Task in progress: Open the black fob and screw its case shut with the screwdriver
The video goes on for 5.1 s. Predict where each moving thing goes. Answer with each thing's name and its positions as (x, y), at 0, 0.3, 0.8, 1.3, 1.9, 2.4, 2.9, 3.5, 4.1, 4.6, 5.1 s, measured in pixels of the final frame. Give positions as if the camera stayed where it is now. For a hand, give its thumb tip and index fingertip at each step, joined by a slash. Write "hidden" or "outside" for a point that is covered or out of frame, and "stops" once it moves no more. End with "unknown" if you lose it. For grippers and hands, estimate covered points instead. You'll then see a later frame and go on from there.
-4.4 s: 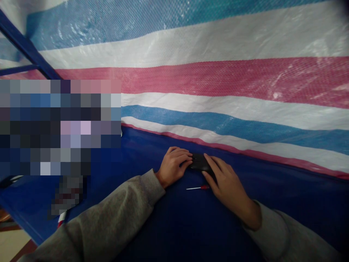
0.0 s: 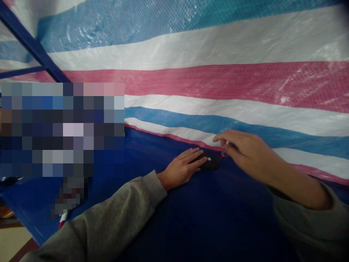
right hand: (225, 142)/(213, 141) (225, 141)/(213, 142) (226, 143)/(220, 146) (225, 141)/(214, 142) stops

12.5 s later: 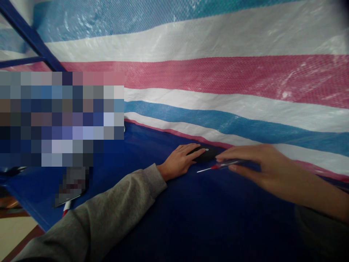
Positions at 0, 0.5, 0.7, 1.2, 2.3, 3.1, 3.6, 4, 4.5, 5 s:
black fob case (mouse-shaped body): (206, 154) (204, 155) (201, 158) (203, 162) stops
small red-handled screwdriver: (217, 167) (199, 182) stops
left hand: (196, 161)/(206, 150) (198, 157)/(202, 148) (198, 153)/(201, 148) (197, 157)/(200, 151) (200, 164)/(200, 157) (200, 173)/(205, 152) (201, 174)/(204, 152) (202, 173)/(205, 150) (200, 174)/(205, 153) (201, 173)/(206, 153)
right hand: (227, 164)/(215, 161) (209, 182)/(200, 182) (207, 174)/(202, 161) (205, 168)/(206, 154) (206, 168)/(207, 155) (206, 170)/(207, 155) (207, 170)/(208, 156) (207, 169)/(207, 154) stops

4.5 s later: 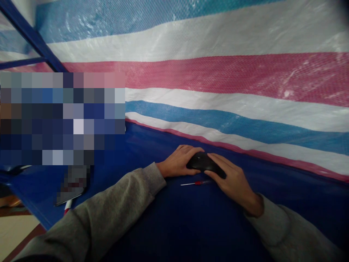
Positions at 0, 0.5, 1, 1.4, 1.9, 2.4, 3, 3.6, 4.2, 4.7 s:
black top cover: hidden hidden hidden (204, 154) (203, 150) (206, 151) (206, 149) (206, 145) stops
green and orange circuit board: hidden hidden hidden (200, 165) (200, 165) (201, 167) (203, 164) (209, 152) (210, 154) (208, 157)
left hand: (201, 174)/(206, 153) (201, 173)/(206, 153) (203, 176)/(206, 149) (199, 158)/(198, 145) (194, 150)/(194, 138) (198, 166)/(204, 160) (200, 164)/(206, 159) (203, 158)/(209, 145) (199, 156)/(210, 148) (201, 159)/(206, 148)
right hand: (207, 170)/(207, 155) (207, 170)/(205, 154) (209, 168)/(207, 153) (213, 160)/(211, 148) (217, 158)/(214, 146) (214, 160)/(210, 149) (212, 166)/(210, 152) (213, 159)/(214, 147) (215, 160)/(215, 148) (215, 161)/(211, 161)

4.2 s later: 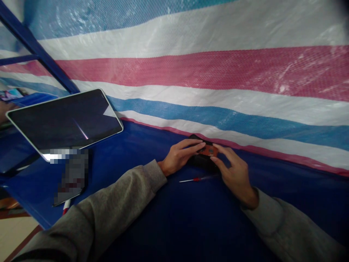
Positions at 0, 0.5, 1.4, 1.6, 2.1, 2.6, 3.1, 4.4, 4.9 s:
green and orange circuit board: (208, 151) (206, 153) (208, 152) (208, 152) (207, 152) (209, 154) (207, 155) (205, 153) (201, 159)
left hand: (197, 153)/(207, 145) (199, 155)/(204, 144) (201, 159)/(206, 145) (200, 158)/(206, 145) (200, 157)/(206, 144) (202, 161)/(203, 153) (203, 164)/(205, 145) (200, 157)/(202, 146) (199, 161)/(199, 152)
right hand: (213, 156)/(212, 144) (213, 158)/(209, 157) (212, 158)/(212, 148) (211, 159)/(212, 146) (211, 159)/(213, 146) (214, 157)/(212, 158) (211, 161)/(212, 167) (221, 156)/(216, 161) (221, 154)/(215, 158)

